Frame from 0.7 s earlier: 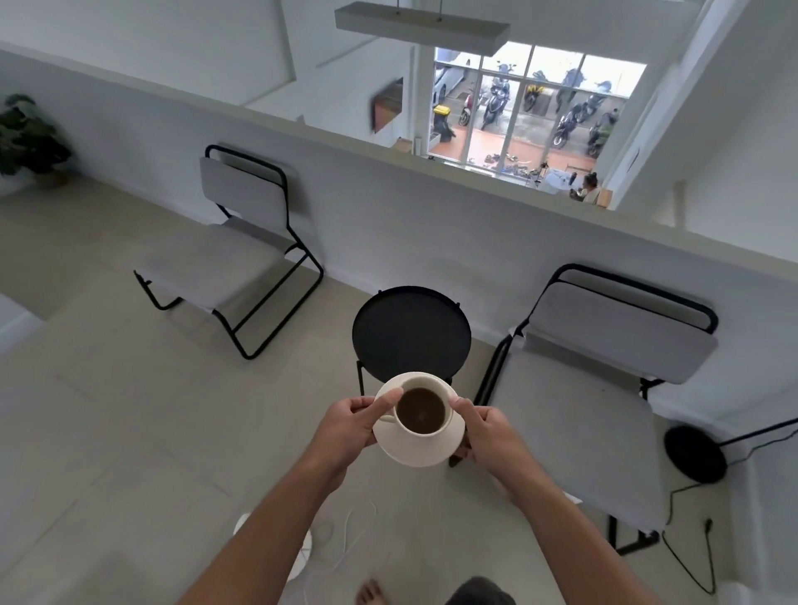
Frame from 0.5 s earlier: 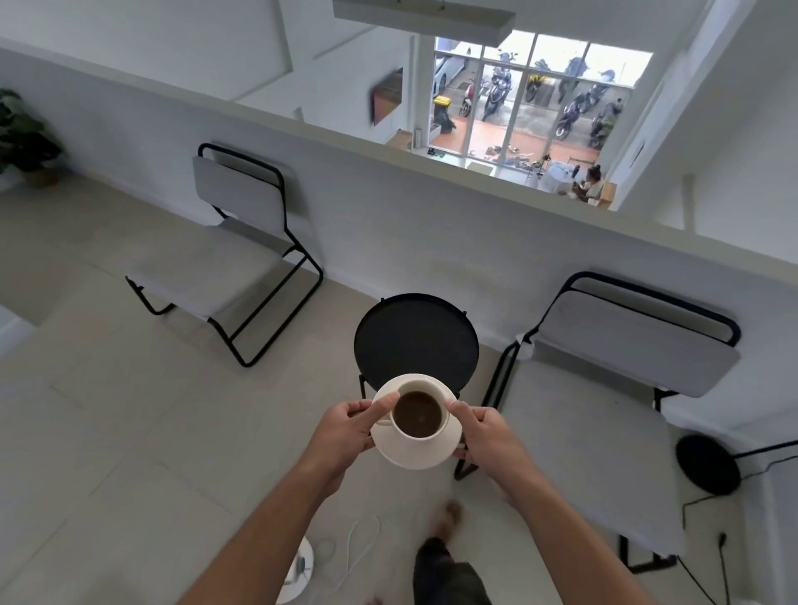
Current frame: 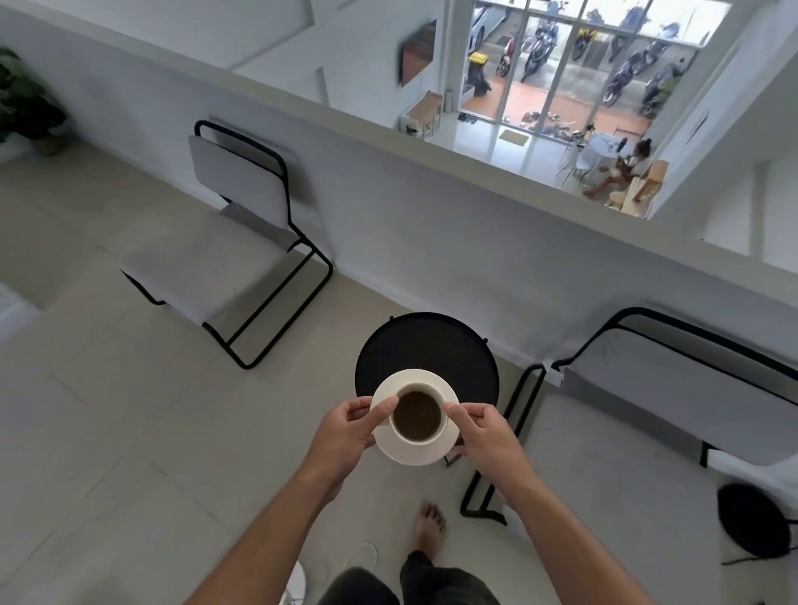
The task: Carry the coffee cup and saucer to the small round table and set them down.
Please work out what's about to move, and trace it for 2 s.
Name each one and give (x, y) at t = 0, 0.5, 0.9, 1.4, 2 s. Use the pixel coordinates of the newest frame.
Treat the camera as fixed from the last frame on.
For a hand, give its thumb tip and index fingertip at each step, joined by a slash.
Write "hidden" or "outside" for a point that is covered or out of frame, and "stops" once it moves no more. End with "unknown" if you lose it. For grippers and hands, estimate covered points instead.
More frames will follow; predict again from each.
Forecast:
white coffee cup and saucer: (415, 417) (421, 364) stops
left hand: (396, 401)/(382, 403) (408, 348)/(397, 353) (411, 352)/(402, 356) (416, 349)/(406, 356) (415, 357)/(412, 358)
right hand: (447, 401)/(453, 411) (443, 357)/(450, 365) (437, 364)/(438, 361) (436, 365)/(434, 368) (437, 366)/(433, 371)

